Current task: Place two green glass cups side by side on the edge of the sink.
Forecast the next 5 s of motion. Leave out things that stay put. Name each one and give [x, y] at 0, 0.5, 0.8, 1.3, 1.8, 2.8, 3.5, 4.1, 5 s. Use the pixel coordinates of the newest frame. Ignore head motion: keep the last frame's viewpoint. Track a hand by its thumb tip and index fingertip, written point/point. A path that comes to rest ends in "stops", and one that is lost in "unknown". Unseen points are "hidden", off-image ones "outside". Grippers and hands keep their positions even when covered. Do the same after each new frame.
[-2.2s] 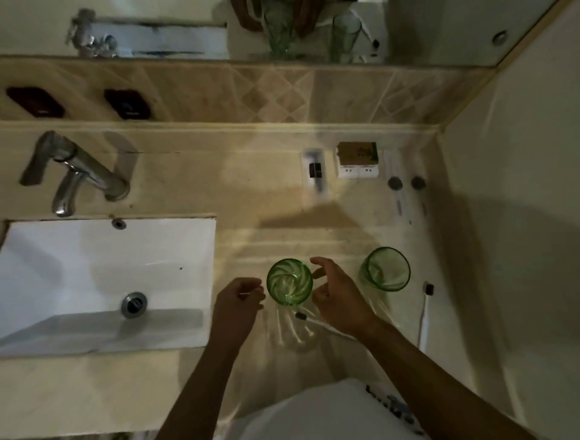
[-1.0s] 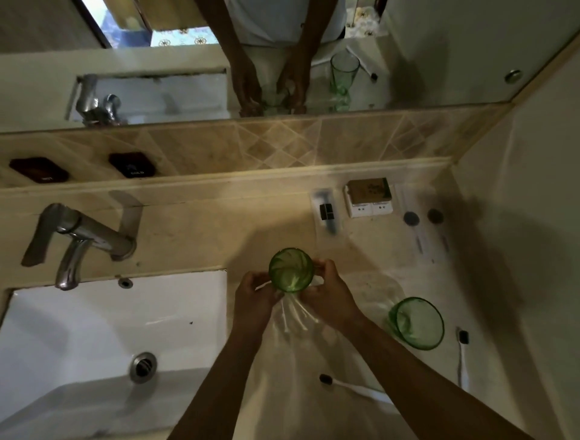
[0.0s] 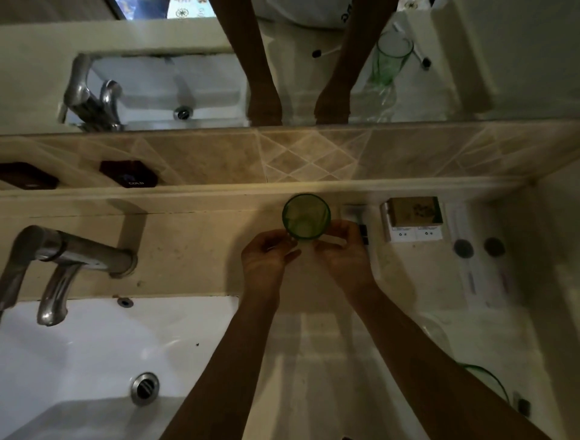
green glass cup: [485, 381] [485, 381] [485, 381] [485, 381] [485, 381] [432, 392] [219, 395] [213, 328] [239, 257]
left hand: [292, 242]/[288, 233] [293, 238]/[289, 229] [291, 254]/[293, 246] [350, 331]/[354, 328] [427, 392]/[430, 381] [399, 422]/[405, 401] [189, 434]/[192, 401] [191, 353]/[188, 331] [219, 274]/[216, 258]
right hand: [315, 244]/[329, 226] [317, 239]/[329, 223] [321, 246]/[333, 229] [417, 309]/[410, 296] [536, 418]/[520, 376] outside/[450, 374] outside/[241, 377] [219, 357]/[238, 320] [248, 277]/[262, 255]

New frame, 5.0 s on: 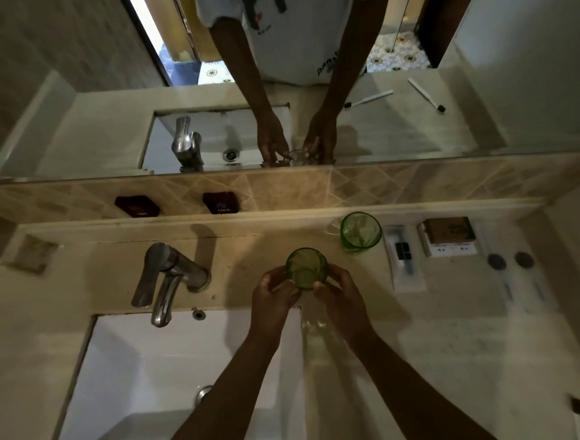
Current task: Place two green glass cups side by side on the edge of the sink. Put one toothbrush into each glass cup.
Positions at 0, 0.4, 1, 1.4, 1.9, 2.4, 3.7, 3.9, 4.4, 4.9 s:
green glass cup: [306, 269] [305, 265] [301, 241] [301, 235] stops
white toothbrush with black bristles: [575, 406] [575, 406] [575, 406] [575, 406] [575, 406] [575, 406] [431, 248] [410, 209] [382, 219] [377, 217]
left hand: [292, 283]/[289, 270] [287, 293]/[288, 274] [279, 270]/[284, 251] [278, 264]/[284, 246] [279, 263]/[283, 250] [329, 345]/[323, 311] [345, 316]/[323, 291] [345, 307]/[326, 277] stops
right hand: [318, 286]/[326, 267] [320, 292]/[322, 270] [314, 274]/[317, 247] [314, 266]/[317, 241] [312, 263]/[324, 239] [385, 342]/[379, 332] [432, 243]/[429, 256] [412, 208]/[409, 216] [376, 219]/[378, 225] [372, 219]/[375, 220]

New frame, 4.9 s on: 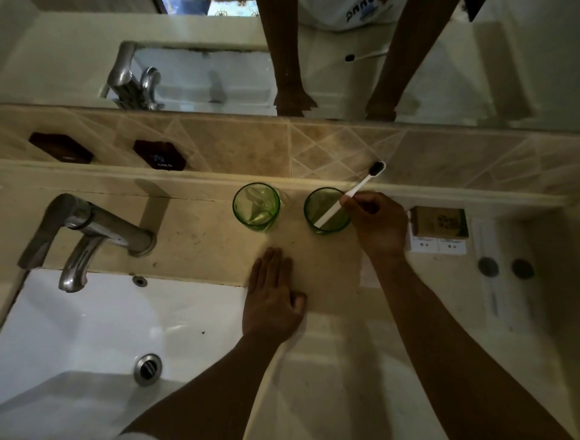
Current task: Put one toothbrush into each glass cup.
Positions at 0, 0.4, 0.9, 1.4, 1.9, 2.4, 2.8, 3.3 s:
white toothbrush with black bristles: outside outside outside [329, 240] [281, 188] [281, 194] [277, 190] [275, 189]
right hand: [343, 197]/[348, 198] [369, 372]/[371, 377] outside [324, 240]/[327, 242] [278, 186]/[279, 192] [276, 192]/[277, 201] [272, 184]/[272, 199] [270, 184]/[272, 201]

